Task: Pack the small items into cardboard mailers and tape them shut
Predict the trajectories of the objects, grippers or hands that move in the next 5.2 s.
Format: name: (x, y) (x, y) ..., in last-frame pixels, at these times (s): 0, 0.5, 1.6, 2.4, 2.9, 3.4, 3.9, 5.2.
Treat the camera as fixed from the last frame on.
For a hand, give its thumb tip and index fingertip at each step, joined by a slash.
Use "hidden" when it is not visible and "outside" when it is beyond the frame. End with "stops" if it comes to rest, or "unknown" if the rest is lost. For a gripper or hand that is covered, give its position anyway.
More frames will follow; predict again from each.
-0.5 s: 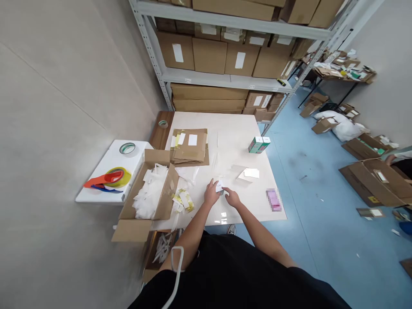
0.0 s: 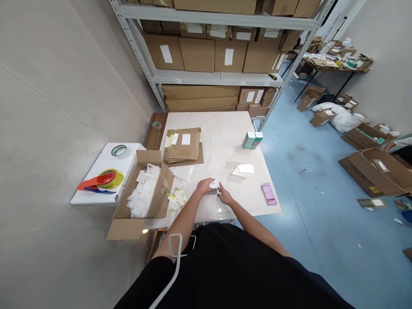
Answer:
pink bottle with steel lid: hidden hidden (212, 185) (210, 183) (213, 160) (214, 165) (210, 161) (213, 160)
left hand: (215, 190)/(215, 180) (207, 178)/(203, 172) (213, 194)/(206, 178) (212, 194)/(209, 182) (209, 193)/(202, 174) (216, 156)/(203, 137) (213, 150)/(189, 132) (217, 155)/(196, 133)
right hand: (218, 195)/(218, 181) (216, 193)/(214, 182) (218, 183)/(217, 184) (209, 189)/(212, 183) (212, 149)/(216, 136) (212, 144)/(217, 137) (216, 167)/(222, 146) (211, 176)/(220, 150)

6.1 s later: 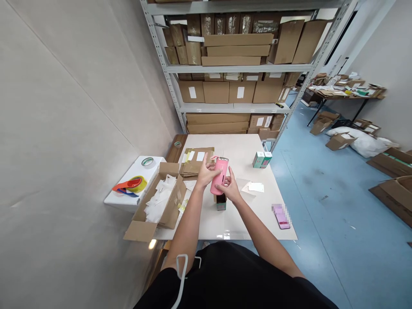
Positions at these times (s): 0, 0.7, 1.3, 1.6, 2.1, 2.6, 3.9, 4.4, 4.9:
small green and white product box: (221, 202) (221, 202) (222, 204) (222, 204) (222, 199) (221, 199) (222, 200) (212, 189) (207, 186)
pink bottle with steel lid: (220, 176) (219, 179) (219, 190) (219, 193) (221, 197) hidden hidden hidden hidden
left hand: (222, 170)/(207, 153) (222, 173)/(213, 166) (219, 190)/(215, 180) (221, 194)/(216, 185) (223, 202)/(219, 192) (221, 199)/(218, 190) (220, 205)/(222, 198) (209, 194)/(211, 184) (203, 190)/(205, 180)
right hand: (216, 186)/(230, 166) (215, 191)/(225, 173) (227, 204)/(225, 198) (229, 205)/(225, 198) (228, 206)/(224, 198) (225, 209)/(223, 198) (227, 213)/(225, 202) (216, 197)/(215, 186) (212, 194)/(211, 184)

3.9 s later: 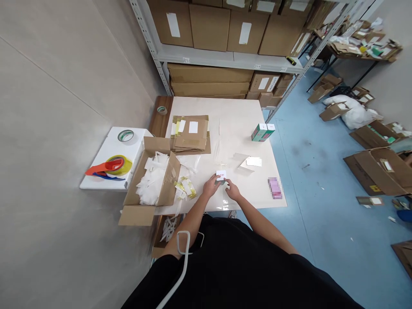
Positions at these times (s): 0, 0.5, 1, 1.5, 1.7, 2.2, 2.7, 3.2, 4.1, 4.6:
small green and white product box: (221, 178) (210, 166) (204, 163) stops
orange and blue tape dispenser: (111, 167) (111, 167) (111, 167) (111, 167) (111, 167) (117, 170) (153, 162) (226, 172) (258, 188) (259, 191)
left hand: (219, 183)/(221, 176) (207, 172)/(209, 162) (201, 168)/(202, 158) (169, 169)/(166, 159) (134, 178)/(127, 170) (96, 206)/(87, 199) (98, 189)/(89, 184) (196, 168)/(197, 167) (243, 176)/(242, 174) (204, 164)/(205, 160)
right hand: (227, 190)/(224, 179) (215, 175)/(213, 163) (209, 172)/(207, 161) (188, 175)/(185, 174) (152, 172)/(149, 166) (122, 178)/(119, 173) (154, 172)/(154, 168) (226, 180)/(226, 177) (255, 186)/(255, 182) (227, 165)/(225, 158)

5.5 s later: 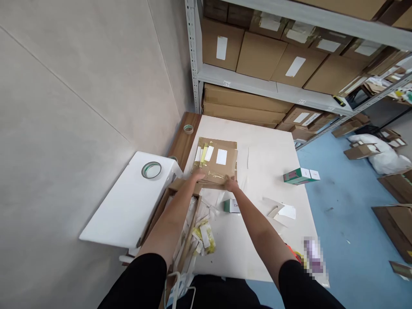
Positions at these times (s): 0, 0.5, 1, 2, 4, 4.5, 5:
brown cardboard mailer with white label: (219, 161) (220, 162) (230, 159) (276, 215) (263, 244) stops
left hand: (206, 176)/(206, 172) (204, 175)/(206, 172) (215, 168)/(216, 164) (256, 246)/(256, 234) (255, 250)/(241, 224) (255, 249)/(243, 222) unknown

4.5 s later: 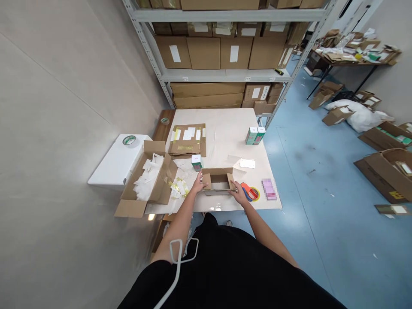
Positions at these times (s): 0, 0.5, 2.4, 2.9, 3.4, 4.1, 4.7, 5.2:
orange and blue tape dispenser: (250, 192) (250, 192) (248, 189) (250, 194) (264, 178) (247, 174) (248, 175) (252, 179)
right hand: (229, 191)/(231, 181) (228, 190)/(229, 182) (249, 190)/(249, 189) (248, 198)/(250, 196) (263, 184)/(262, 183) (244, 180)/(246, 182) (245, 180)/(249, 184) (249, 184)/(253, 189)

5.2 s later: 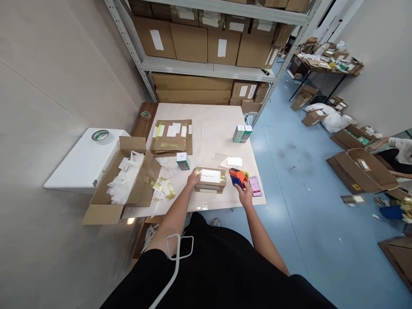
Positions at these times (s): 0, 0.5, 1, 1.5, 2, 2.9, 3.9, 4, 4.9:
orange and blue tape dispenser: (239, 178) (235, 177) (224, 183) (221, 185) (221, 185) (214, 183) stops
brown cardboard mailer with white label: (210, 179) (204, 182) (212, 187) stops
left hand: (200, 174)/(197, 168) (195, 178)/(192, 173) (205, 181)/(198, 177) (206, 192)/(206, 176) (209, 185)/(209, 184) (194, 181)/(194, 184) (202, 184)/(200, 183) (201, 187)/(197, 181) (203, 191)/(206, 176)
right hand: (236, 183)/(240, 188) (233, 184)/(237, 187) (224, 188)/(227, 190) (222, 190)/(224, 191) (221, 190)/(225, 192) (214, 179)/(216, 181) (212, 178)/(214, 179) (212, 179)/(214, 179) (214, 181)/(220, 182)

